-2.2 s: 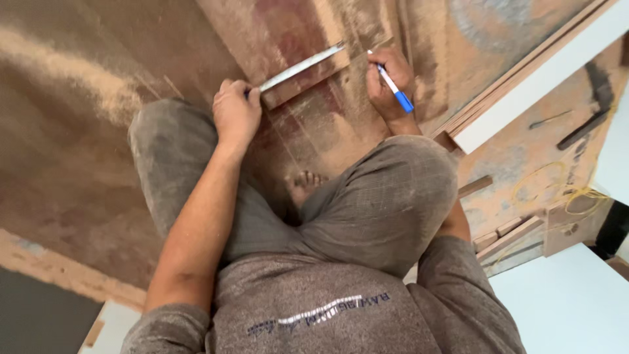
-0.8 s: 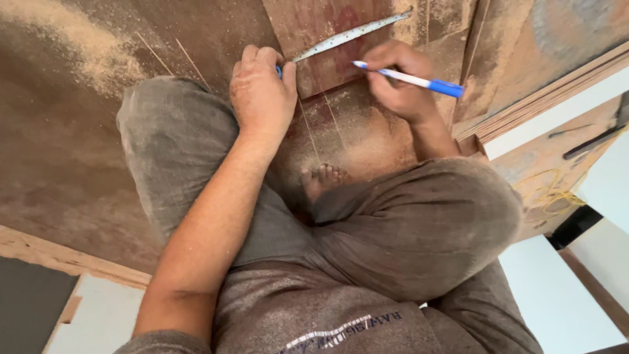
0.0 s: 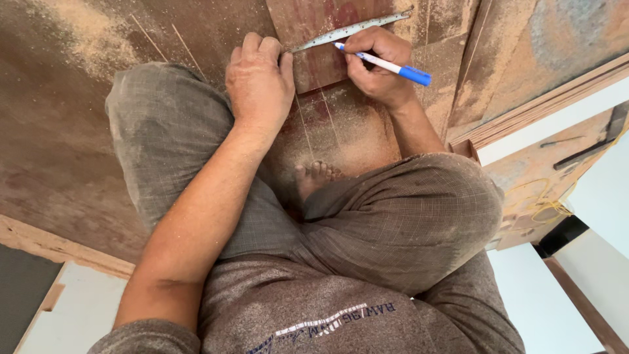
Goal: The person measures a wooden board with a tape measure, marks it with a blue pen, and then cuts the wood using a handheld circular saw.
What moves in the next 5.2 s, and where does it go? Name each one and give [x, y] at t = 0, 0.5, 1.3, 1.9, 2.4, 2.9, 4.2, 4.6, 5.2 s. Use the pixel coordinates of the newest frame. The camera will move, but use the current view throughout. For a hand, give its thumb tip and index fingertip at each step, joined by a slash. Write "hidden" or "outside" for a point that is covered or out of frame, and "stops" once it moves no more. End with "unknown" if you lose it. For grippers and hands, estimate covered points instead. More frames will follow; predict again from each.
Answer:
blue tape measure: [278, 59] [279, 59] [276, 59] [275, 62] [274, 62] [274, 61] [273, 64] [220, 32] hidden
long brown guide plank: [496, 57] [496, 57] [496, 57] [496, 57] [496, 57] [496, 57] [496, 57] [496, 57] [508, 12]
left hand: [288, 57]/[279, 55] [288, 56]/[278, 55] [286, 56]/[276, 55] [285, 57]/[275, 57] [284, 57]/[274, 56] [285, 57]/[274, 58] [293, 41]/[264, 37] [229, 8]/outside outside

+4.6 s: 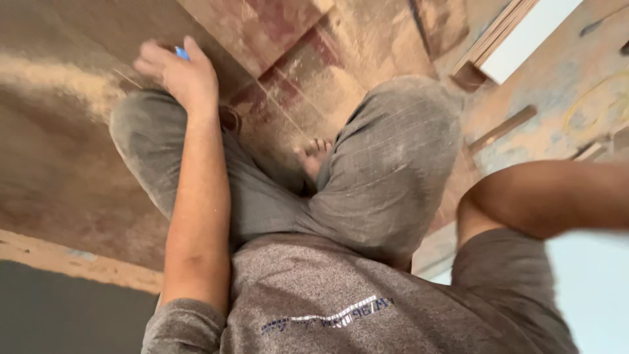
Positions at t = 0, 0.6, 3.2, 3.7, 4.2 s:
blue tape measure: [182, 54] hidden [184, 70] stops
long brown guide plank: [442, 25] outside [205, 10] [206, 18] outside
left hand: [189, 36]/[160, 39] [183, 21]/[139, 20] unknown

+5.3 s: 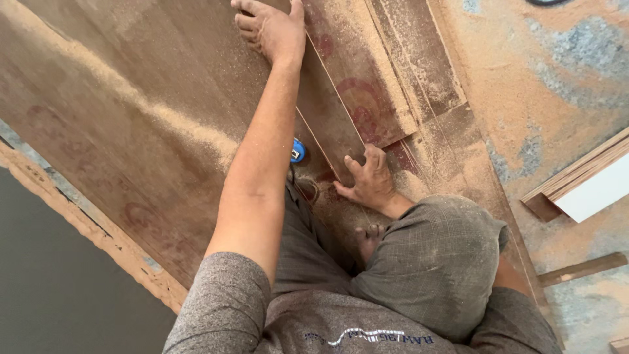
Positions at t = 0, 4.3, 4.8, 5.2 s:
long brown guide plank: [316, 98] [316, 92] [319, 113] [317, 109]
right hand: [337, 185]/[347, 155] [337, 189]/[350, 159] [344, 186]/[353, 163] [377, 168]/[381, 160]

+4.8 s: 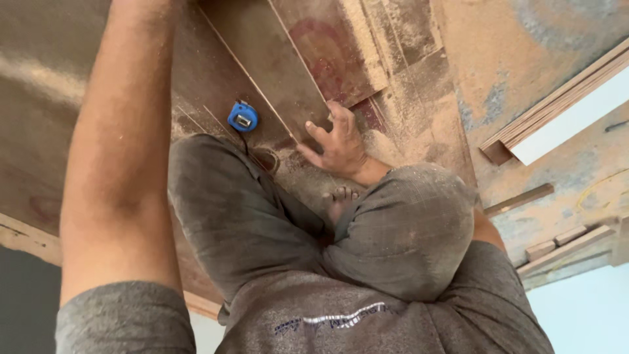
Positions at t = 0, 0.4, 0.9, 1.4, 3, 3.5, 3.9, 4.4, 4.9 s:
red circular saw: hidden hidden hidden hidden [481, 54] [393, 125] [388, 128] [384, 115] [377, 93]
long brown guide plank: [260, 59] [254, 45] [240, 14] stops
right hand: [299, 147]/[308, 121] [334, 123]/[338, 114] [336, 112]/[341, 112] [333, 96]/[339, 94] [486, 106]/[502, 94] [395, 174]/[404, 158] [389, 176]/[399, 177] [385, 166]/[394, 166] [376, 147]/[386, 145]

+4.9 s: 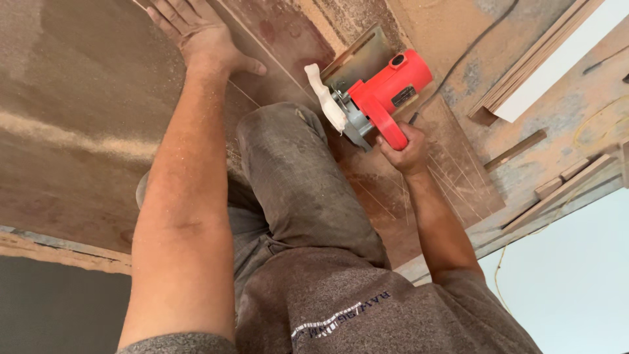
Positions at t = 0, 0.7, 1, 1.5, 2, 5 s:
red circular saw: [371, 93] [353, 67] [346, 58] [336, 38] [312, 22] hidden
left hand: [263, 68]/outside [265, 66]/outside [264, 72]/outside [270, 73]/[205, 8] [274, 75]/outside [248, 44]/outside
right hand: [380, 139]/[388, 135] [363, 115]/[374, 115] [357, 105]/[369, 104] [345, 80]/[351, 76] [322, 49]/[332, 49] unknown

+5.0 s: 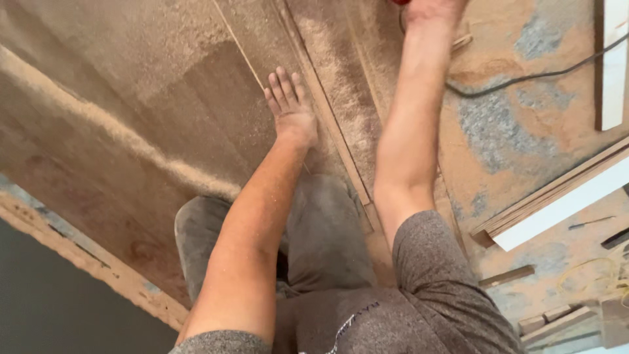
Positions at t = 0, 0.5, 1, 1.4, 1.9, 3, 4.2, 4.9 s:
long brown guide plank: [263, 49] [263, 49] [263, 49] [263, 49] [263, 49] [263, 49] [396, 128] [407, 176]
reddish plywood board: hidden hidden hidden hidden hidden hidden [321, 135] [339, 161]
cut plywood strip with white face: [339, 88] [339, 88] [339, 88] [347, 115] [360, 122] [572, 240] [593, 202] [593, 202]
left hand: [312, 129]/[291, 72] [313, 129]/[291, 68] [318, 129]/[295, 65] [316, 148]/[268, 92] [168, 278]/[135, 276] [200, 275]/[163, 271] [300, 198]/[297, 194] [282, 197]/[284, 191]

